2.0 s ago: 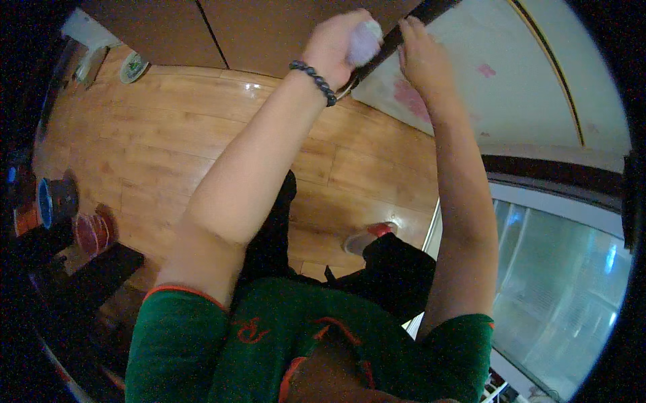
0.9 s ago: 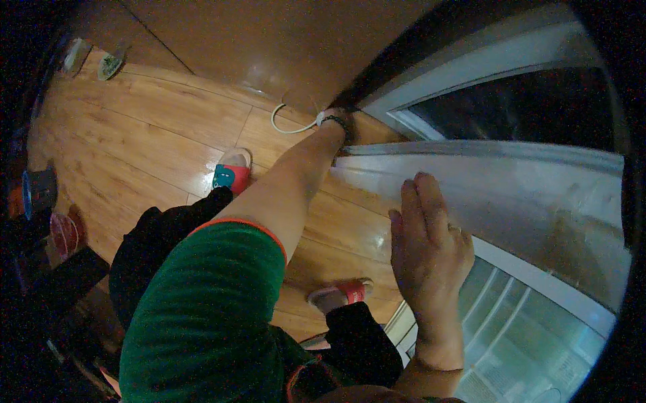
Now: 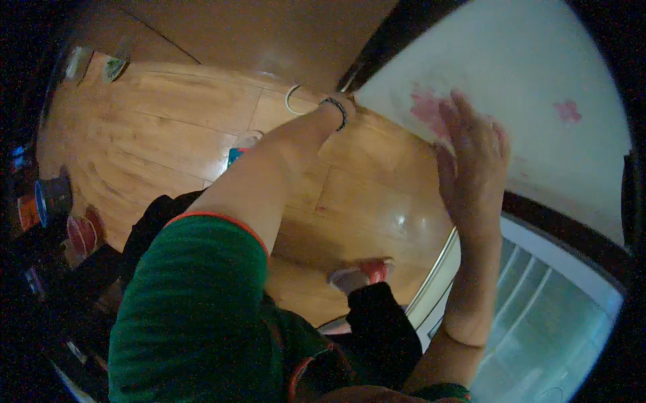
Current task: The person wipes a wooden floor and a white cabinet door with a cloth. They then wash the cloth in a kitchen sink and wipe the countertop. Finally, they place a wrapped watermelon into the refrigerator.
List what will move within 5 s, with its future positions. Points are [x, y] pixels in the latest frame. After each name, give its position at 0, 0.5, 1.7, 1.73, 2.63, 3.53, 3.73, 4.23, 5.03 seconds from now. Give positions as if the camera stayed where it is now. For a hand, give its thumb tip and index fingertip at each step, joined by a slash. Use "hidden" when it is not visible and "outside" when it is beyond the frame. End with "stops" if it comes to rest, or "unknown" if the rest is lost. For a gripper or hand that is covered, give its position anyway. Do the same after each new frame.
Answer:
purple and white cloth: [322, 106] [309, 127] [465, 334] [455, 332] [406, 266] [352, 280] [362, 288] [405, 324] [408, 231]
white refrigerator door with pink flowers: [510, 101] [486, 154] stops
left hand: [357, 117]/[351, 103] [330, 138]/[314, 124] [399, 202]/[403, 183] [397, 204]/[401, 185] [356, 195]/[349, 176] [356, 204]/[348, 180] [355, 199]/[344, 174] [344, 185]/[334, 166] [341, 189]/[329, 167]
right hand: [446, 147]/[446, 113] [315, 343]/[321, 326] [458, 345]/[469, 337] [450, 341]/[459, 333] [391, 270]/[399, 269] [344, 278]/[348, 273] [363, 295]/[368, 290] [404, 324]/[406, 326] [399, 235]/[399, 230]

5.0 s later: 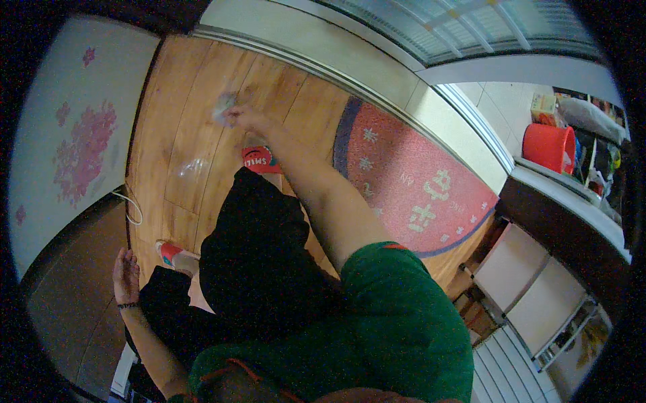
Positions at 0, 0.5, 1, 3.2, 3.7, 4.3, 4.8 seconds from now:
purple and white cloth: [225, 108] [301, 87] [324, 84] [157, 180] [157, 227] [221, 284] [217, 292]
left hand: [118, 264]/[124, 252] [113, 273]/[120, 253] [100, 300]/[105, 285] [110, 345]/[108, 336] [109, 343]/[105, 328] [222, 277]/[219, 275] [218, 284]/[216, 286]
right hand: [226, 124]/[225, 119] [307, 78]/[304, 72] [320, 89]/[322, 77] [174, 187]/[168, 188] [157, 224]/[152, 222] [192, 224]/[194, 220] [193, 241]/[196, 238]

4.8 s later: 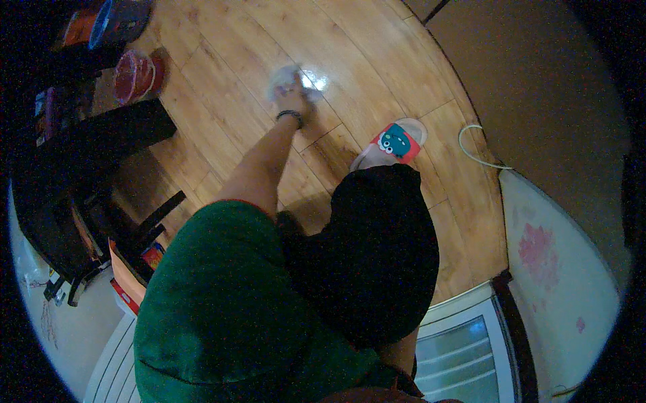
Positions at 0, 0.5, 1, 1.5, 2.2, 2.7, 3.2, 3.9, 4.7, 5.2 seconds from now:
purple and white cloth: [289, 83] [357, 60] [240, 66] [443, 85] [452, 87] [438, 91] [444, 96] [424, 53] [433, 167] [459, 158]
left hand: [302, 96]/[297, 85] [363, 75]/[356, 67] [274, 45]/[269, 41] [423, 76]/[427, 61] [451, 103]/[458, 96] [436, 94]/[437, 72] [442, 105]/[441, 70] [428, 82]/[431, 62] [427, 170]/[437, 161] [446, 159]/[455, 153]
right hand: [411, 218]/[408, 214] [415, 230]/[411, 226] [412, 251]/[407, 249] [404, 273]/[407, 266] [426, 334]/[421, 327] [433, 325]/[430, 317] [449, 322]/[445, 316] [440, 326]/[438, 317] [418, 331]/[414, 326] [414, 332]/[412, 325]

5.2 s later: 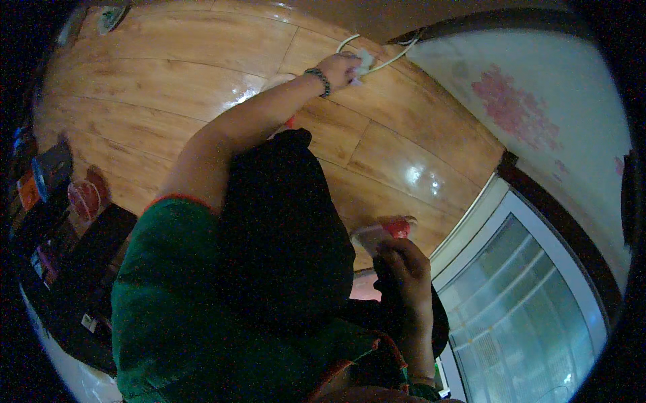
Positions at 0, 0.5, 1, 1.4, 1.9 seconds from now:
purple and white cloth: [361, 64] [320, 80] [320, 70] [361, 89] hidden
left hand: [349, 73]/[355, 63] [314, 83]/[320, 76] [320, 76]/[325, 68] [344, 96]/[352, 94] [313, 119]/[313, 106]
right hand: [392, 253]/[387, 247] [386, 261]/[382, 254] [380, 261]/[377, 254] [380, 262]/[376, 254] [378, 257]/[373, 248]

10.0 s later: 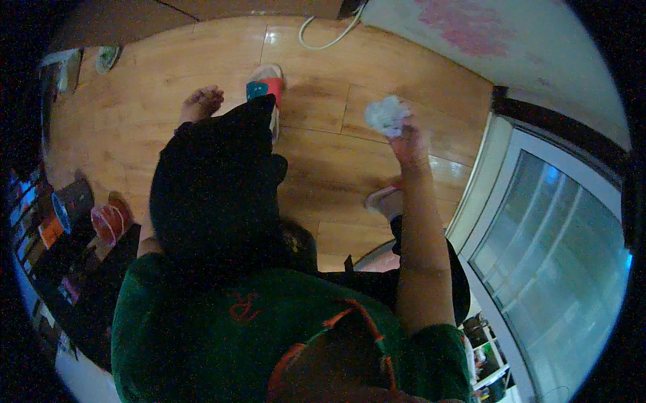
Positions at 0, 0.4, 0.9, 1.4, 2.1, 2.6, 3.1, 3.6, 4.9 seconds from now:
purple and white cloth: [387, 116] [462, 150] [501, 155] [511, 124] [481, 118] [478, 114] [465, 112] [477, 119] [485, 129]
left hand: [207, 77]/[213, 76] outside [483, 87]/[484, 84] [505, 107]/[509, 71] [476, 60]/[468, 68] [471, 38]/[480, 55] [492, 75]/[487, 82] [485, 47]/[478, 59] [459, 78]/[455, 14]
right hand: [404, 123]/[397, 107] [507, 177]/[504, 132] [540, 168]/[538, 137] [549, 137]/[531, 96] [533, 129]/[511, 90] [526, 120]/[515, 91] [498, 106]/[484, 87] [526, 117]/[506, 87] [530, 122]/[514, 93]

